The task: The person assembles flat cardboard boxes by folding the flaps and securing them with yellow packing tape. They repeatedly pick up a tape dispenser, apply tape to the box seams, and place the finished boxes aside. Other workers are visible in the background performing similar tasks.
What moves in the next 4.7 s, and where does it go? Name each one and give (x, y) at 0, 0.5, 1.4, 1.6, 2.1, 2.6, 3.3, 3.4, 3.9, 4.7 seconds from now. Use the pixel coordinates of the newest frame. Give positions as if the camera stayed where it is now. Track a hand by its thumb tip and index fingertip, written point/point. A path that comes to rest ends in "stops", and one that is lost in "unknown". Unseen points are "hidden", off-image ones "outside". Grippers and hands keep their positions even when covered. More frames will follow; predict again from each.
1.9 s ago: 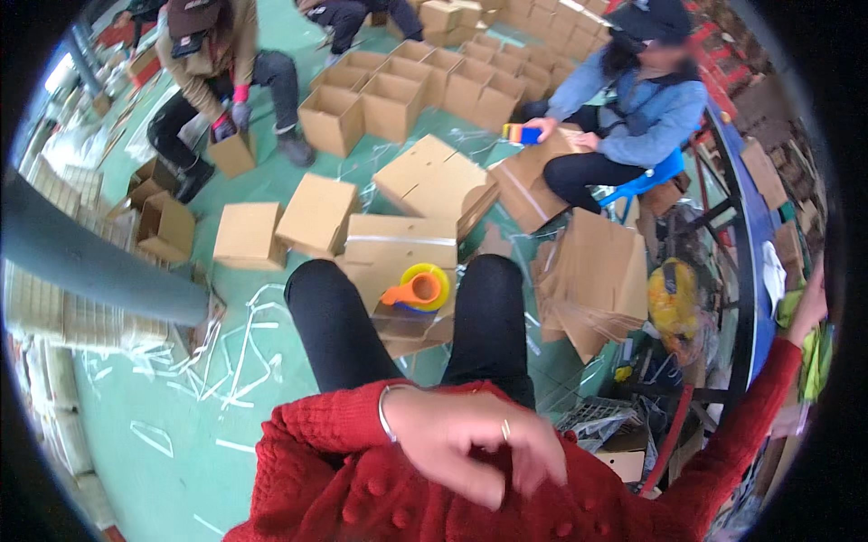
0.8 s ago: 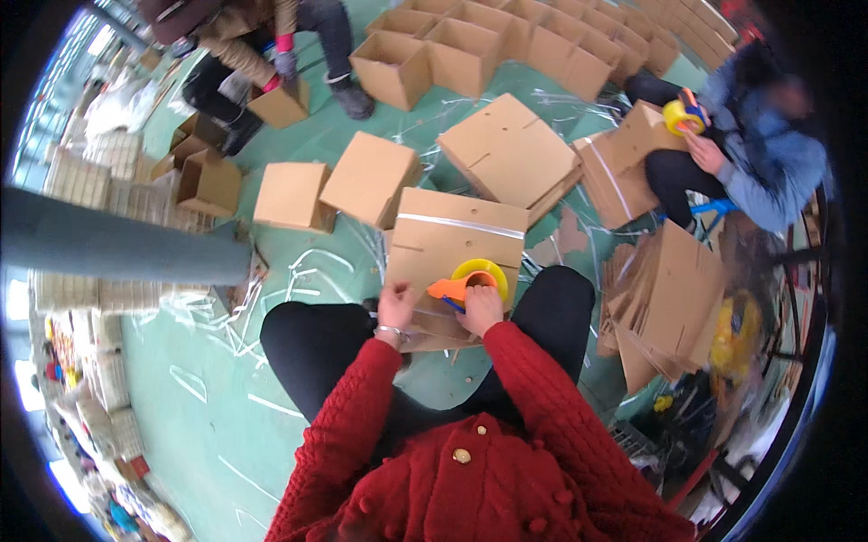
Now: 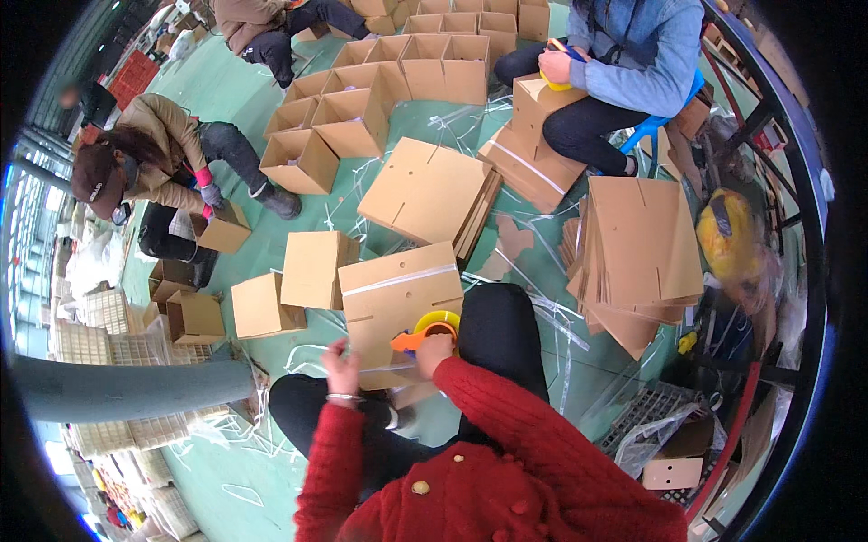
brown cardboard box: (423, 191) (423, 191) (385, 173) (363, 242) (338, 290) (354, 335) (365, 339) (364, 340) (365, 336) (355, 338)
left hand: (355, 351)/(342, 338) (285, 311)/(280, 302) (279, 284)/(275, 276) (242, 300)/(243, 284) (349, 383)/(326, 380) (349, 344)/(323, 319) (351, 345)/(327, 310) (352, 346)/(326, 308) (347, 346)/(324, 309) (331, 345)/(308, 304)
right hand: (419, 358)/(428, 353) (461, 233)/(469, 238) (446, 203)/(446, 189) (463, 270)/(454, 243) (360, 294)/(376, 255) (363, 384)/(358, 329) (349, 367)/(359, 310) (349, 366)/(360, 311) (350, 359)/(362, 310) (349, 349)/(344, 305)

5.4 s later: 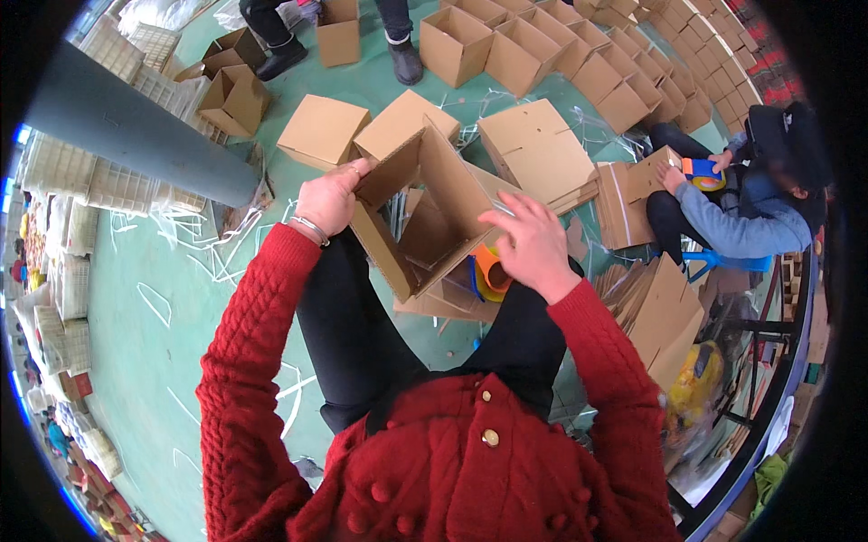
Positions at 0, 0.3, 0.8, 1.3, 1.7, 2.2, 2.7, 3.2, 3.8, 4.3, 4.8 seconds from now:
brown cardboard box: (420, 211) (417, 212) (417, 209) (414, 223) (409, 218) (418, 210) (413, 216) (406, 225) (420, 224) (425, 221) (419, 219)
left hand: (347, 194)/(372, 168) (367, 189)/(388, 174) (403, 238)/(407, 206) (397, 238)/(395, 212) (405, 239)/(397, 233) (409, 222)/(405, 220) (420, 200)/(414, 196) (413, 175)/(402, 161) (414, 172)/(392, 159) (405, 188)/(398, 166) (394, 186)/(382, 161)
right hand: (500, 236)/(490, 222) (453, 247)/(483, 214) (456, 241)/(464, 220) (422, 208)/(422, 203) (417, 218)/(414, 193) (453, 203)/(447, 157) (416, 232)/(425, 186) (427, 234)/(427, 194) (439, 286)/(430, 212) (447, 289)/(433, 225) (438, 279)/(419, 224)

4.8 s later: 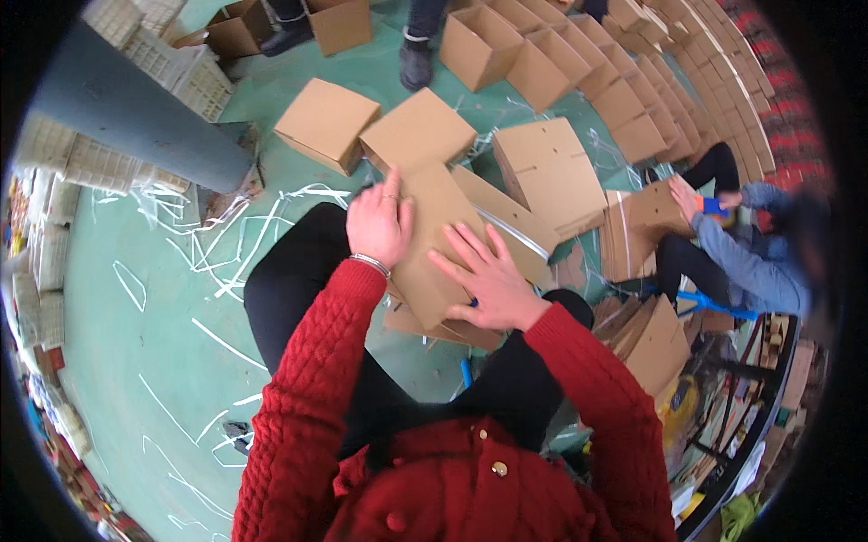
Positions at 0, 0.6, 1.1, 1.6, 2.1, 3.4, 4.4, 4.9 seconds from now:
orange and blue tape dispenser with yellow tape: hidden (502, 289) (512, 284) (589, 333) (537, 375) (504, 366) (516, 314) (506, 324)
brown cardboard box: (431, 244) (423, 232) (412, 231) (477, 277) (479, 266) (478, 260) (456, 289) (494, 287)
left hand: (406, 201)/(396, 171) (388, 180)/(379, 159) (383, 180)/(379, 161) (483, 233)/(482, 212) (485, 226)/(480, 211) (480, 237)/(474, 202) (487, 235)/(486, 219) (543, 244)/(514, 261)
right hand: (446, 313)/(433, 252) (459, 309)/(498, 290) (486, 294)/(498, 297) (592, 348)/(573, 326) (550, 395)/(532, 366) (502, 391)/(487, 371) (504, 317)/(496, 307) (483, 352)/(479, 334)

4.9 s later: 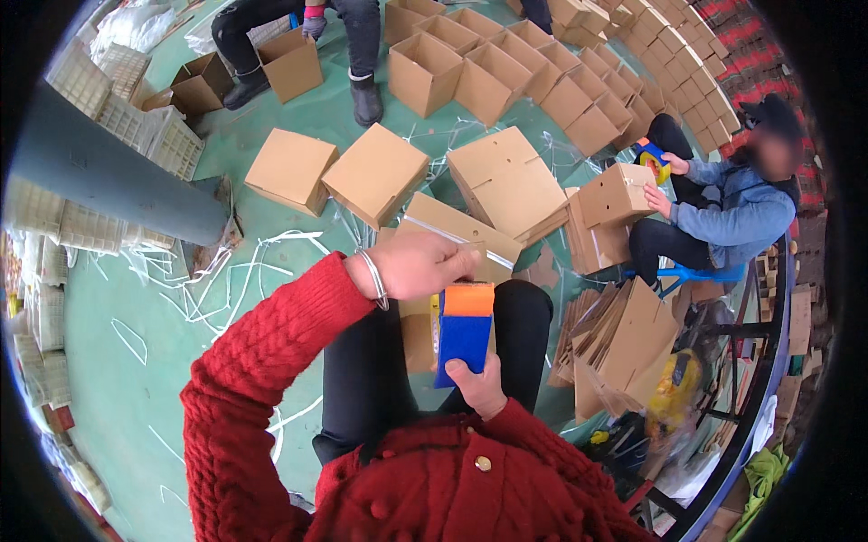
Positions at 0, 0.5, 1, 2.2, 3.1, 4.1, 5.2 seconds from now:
orange and blue tape dispenser with yellow tape: (462, 331) (451, 359) (432, 398) (424, 386) (419, 388) (421, 384) (411, 339)
left hand: (476, 254)/(460, 273) (445, 285)/(452, 274) (419, 389)/(435, 379) (427, 364)/(439, 347) (428, 369)/(432, 354) (427, 371)/(433, 351) (406, 335)/(399, 326)
right hand: (448, 359)/(446, 344) (432, 405)/(433, 364) (428, 428)/(420, 398) (424, 429)/(424, 395) (425, 431)/(427, 398) (423, 429)/(426, 395) (402, 384)/(405, 345)

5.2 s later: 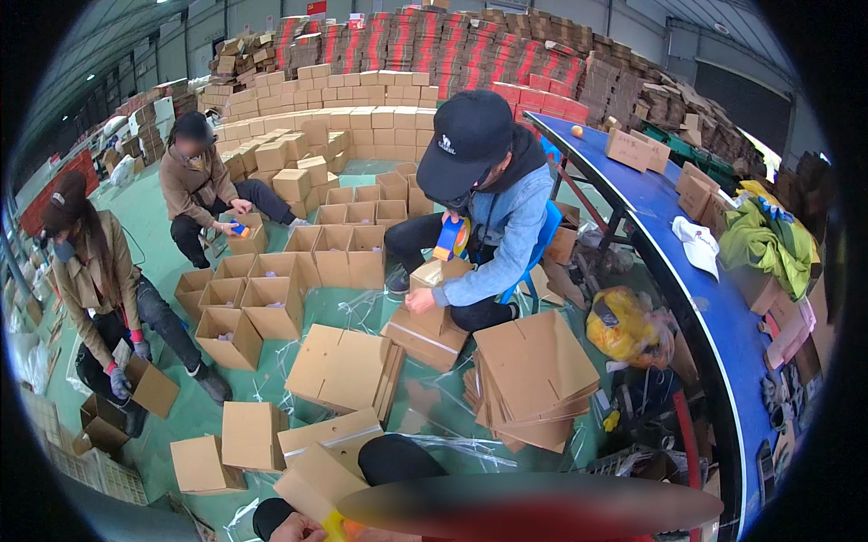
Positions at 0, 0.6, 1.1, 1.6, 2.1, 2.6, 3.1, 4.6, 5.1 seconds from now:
orange and blue tape dispenser with yellow tape: (342, 527) (345, 532) (346, 531) (346, 532) outside outside outside stops
left hand: (320, 528)/(313, 526) (319, 532)/(314, 527) (322, 531)/(317, 526) (322, 532)/(319, 529) (334, 536)/(326, 527) (339, 537)/(331, 527) (329, 535)/(323, 530) (320, 534)/(323, 527) (330, 538)/(324, 522)
right hand: outside/(344, 533) outside/(349, 538) outside/(349, 539) outside/(351, 539) outside outside outside stops

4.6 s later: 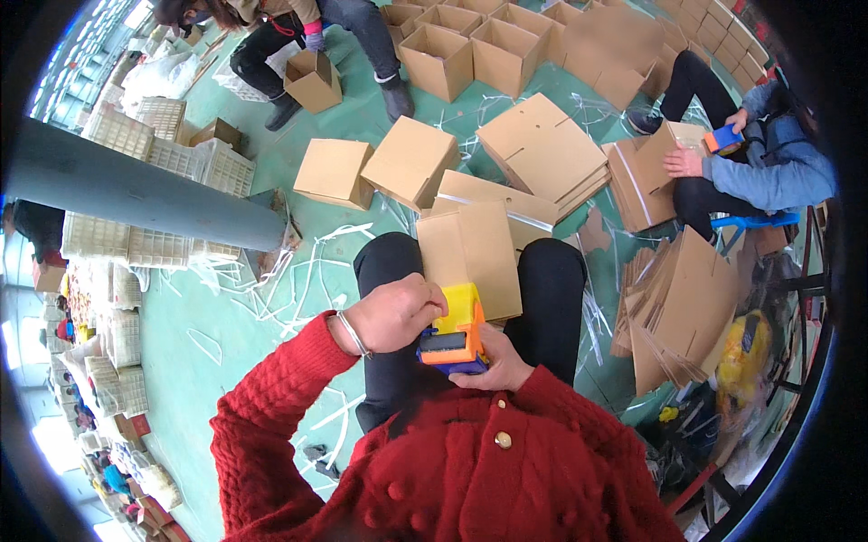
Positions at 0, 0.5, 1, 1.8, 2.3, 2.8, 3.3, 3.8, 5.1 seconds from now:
orange and blue tape dispenser with yellow tape: (454, 329) (452, 332) (459, 329) (441, 332) (421, 347) (416, 353) (414, 349) (415, 346) (426, 317)
left hand: (434, 309)/(440, 302) (437, 320)/(448, 297) (423, 297)/(423, 301) (399, 330)/(449, 300) (406, 357)/(432, 306) (427, 382)/(429, 321) (431, 374)/(423, 321) (440, 367)/(427, 323) (437, 321)/(445, 294)
right hand: (454, 380)/(450, 339) (454, 383)/(451, 341) (457, 380)/(453, 339) (456, 361)/(457, 323) (441, 355)/(433, 324) (448, 373)/(449, 359) (450, 372)/(453, 360) (471, 348)/(463, 347) (459, 342)/(448, 319)

